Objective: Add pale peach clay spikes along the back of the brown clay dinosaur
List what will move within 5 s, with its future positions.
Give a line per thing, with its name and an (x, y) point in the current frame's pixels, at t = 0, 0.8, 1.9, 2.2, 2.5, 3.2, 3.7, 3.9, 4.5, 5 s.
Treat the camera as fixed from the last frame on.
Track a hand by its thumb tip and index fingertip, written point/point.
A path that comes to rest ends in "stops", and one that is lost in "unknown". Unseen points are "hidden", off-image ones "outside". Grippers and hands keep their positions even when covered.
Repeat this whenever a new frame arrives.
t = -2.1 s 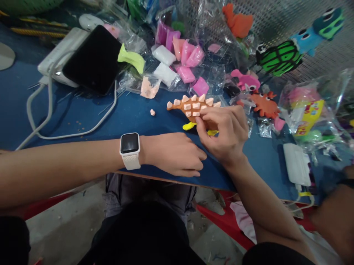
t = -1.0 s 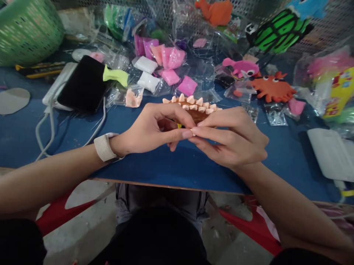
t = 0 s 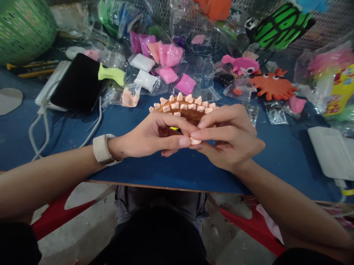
small pale peach clay spike: (195, 141) (191, 143) (190, 143) (190, 143) (190, 142) (188, 143) (190, 146) (191, 147) (187, 146) (191, 150)
left hand: (199, 144)/(196, 143) (198, 160)/(185, 146) (198, 157)/(189, 149) (196, 160)/(186, 148) (199, 151)/(190, 147) (196, 163)/(185, 150) stops
right hand: (193, 142)/(191, 135) (188, 143)/(185, 138) (186, 141)/(183, 138) (187, 142)/(181, 138) (190, 138)/(184, 136) (188, 143)/(185, 139) (189, 145)/(186, 141) (187, 145)/(185, 141) (191, 147)/(187, 143) (189, 148)/(186, 143)

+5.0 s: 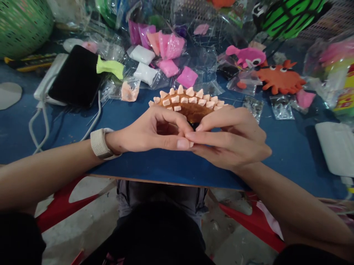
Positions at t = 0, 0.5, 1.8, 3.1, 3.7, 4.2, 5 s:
small pale peach clay spike: (191, 144) (192, 142) (190, 146) (190, 146) (189, 146) (191, 125) (195, 129)
left hand: (199, 157)/(186, 146) (197, 155)/(186, 146) (196, 154)/(186, 150) (198, 160)/(185, 150) (198, 161)/(185, 148) (194, 142)/(201, 125) (194, 134)/(194, 128)
right hand: (189, 142)/(186, 137) (187, 143)/(184, 138) (187, 145)/(185, 140) (187, 148)/(184, 140) (186, 149)/(186, 138) (189, 131)/(198, 124) (188, 130)/(195, 125)

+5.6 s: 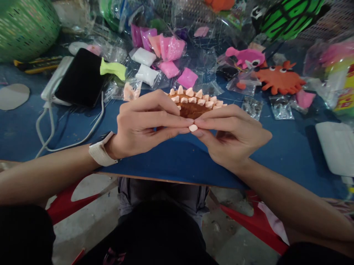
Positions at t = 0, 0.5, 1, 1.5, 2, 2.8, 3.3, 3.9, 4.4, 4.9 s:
small pale peach clay spike: (193, 128) (191, 126) (191, 125) (194, 125) (194, 135) (193, 140) (193, 137) (195, 138) (192, 141) (193, 141)
left hand: (191, 135)/(196, 130) (196, 133)/(191, 128) (195, 134)/(194, 128) (198, 133)/(193, 131) (195, 145)/(197, 137) (196, 151)/(186, 142) (195, 140)/(190, 141) (196, 146)/(187, 141) (196, 148)/(192, 146) (195, 154)/(189, 144)
right hand: (186, 130)/(193, 124) (186, 128)/(191, 123) (181, 135)/(186, 124) (182, 131)/(188, 120) (188, 139)/(191, 128) (187, 142)/(189, 135) (186, 141)/(189, 129) (191, 140)/(190, 132) (185, 142)/(186, 133) (188, 136)/(187, 134)

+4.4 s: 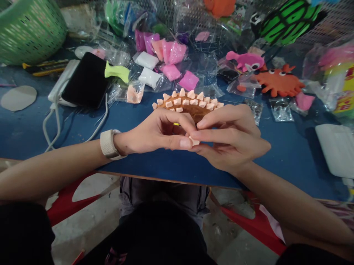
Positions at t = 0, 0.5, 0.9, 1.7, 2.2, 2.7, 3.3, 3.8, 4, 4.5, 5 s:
left hand: (198, 148)/(194, 146) (197, 154)/(191, 144) (196, 152)/(192, 143) (196, 152)/(191, 144) (196, 149)/(192, 140) (197, 155)/(193, 142) (194, 155)/(194, 142) (196, 147)/(194, 141) (197, 150)/(195, 141) (195, 143)/(199, 139) (198, 150)/(195, 142)
right hand: (187, 142)/(188, 134) (190, 137)/(189, 134) (193, 142)/(191, 133) (191, 141)/(193, 137) (190, 134)/(191, 136) (190, 133)/(193, 140) (189, 136)/(185, 138) (193, 134)/(191, 134) (192, 137)/(192, 136) (192, 133)/(189, 132) (195, 145)/(191, 135)

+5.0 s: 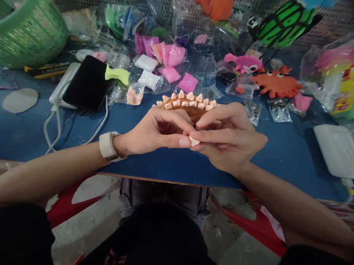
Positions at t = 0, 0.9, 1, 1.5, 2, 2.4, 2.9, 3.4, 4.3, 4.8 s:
small pale peach clay spike: (194, 141) (191, 140) (192, 140) (193, 136) (192, 134) (193, 137) (194, 137) (191, 137) (193, 133) (194, 135)
left hand: (197, 151)/(194, 143) (196, 145)/(187, 144) (197, 144)/(187, 143) (198, 147)/(190, 141) (198, 141)/(193, 138) (200, 148)/(192, 141) (200, 147)/(192, 140) (198, 152)/(194, 141) (199, 143)/(192, 137) (200, 149)/(194, 140)
right hand: (194, 146)/(190, 136) (187, 142)/(190, 135) (191, 141)/(190, 137) (191, 138)/(193, 130) (184, 139)/(191, 130) (185, 138)/(190, 131) (183, 141)/(189, 131) (187, 138)/(188, 135) (186, 134)/(191, 129) (188, 143)/(190, 130)

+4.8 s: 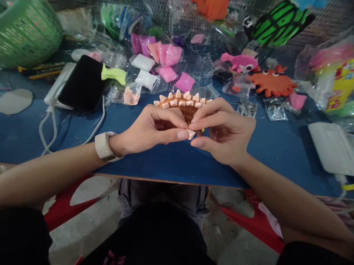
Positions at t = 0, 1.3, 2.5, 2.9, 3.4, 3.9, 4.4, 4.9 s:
small pale peach clay spike: (190, 134) (187, 128) (188, 131) (191, 139) (191, 145) (188, 144) (192, 133) (187, 120)
left hand: (196, 148)/(191, 139) (187, 137)/(188, 129) (184, 137)/(191, 134) (189, 141)/(187, 132) (193, 161)/(187, 147) (194, 162)/(185, 146) (197, 140)/(186, 136) (169, 90)/(164, 117)
right hand: (185, 142)/(187, 129) (192, 133)/(196, 124) (182, 145)/(196, 129) (180, 155)/(200, 141) (179, 160)/(189, 153) (178, 152)/(184, 157) (183, 144)/(194, 128) (186, 122)/(183, 120)

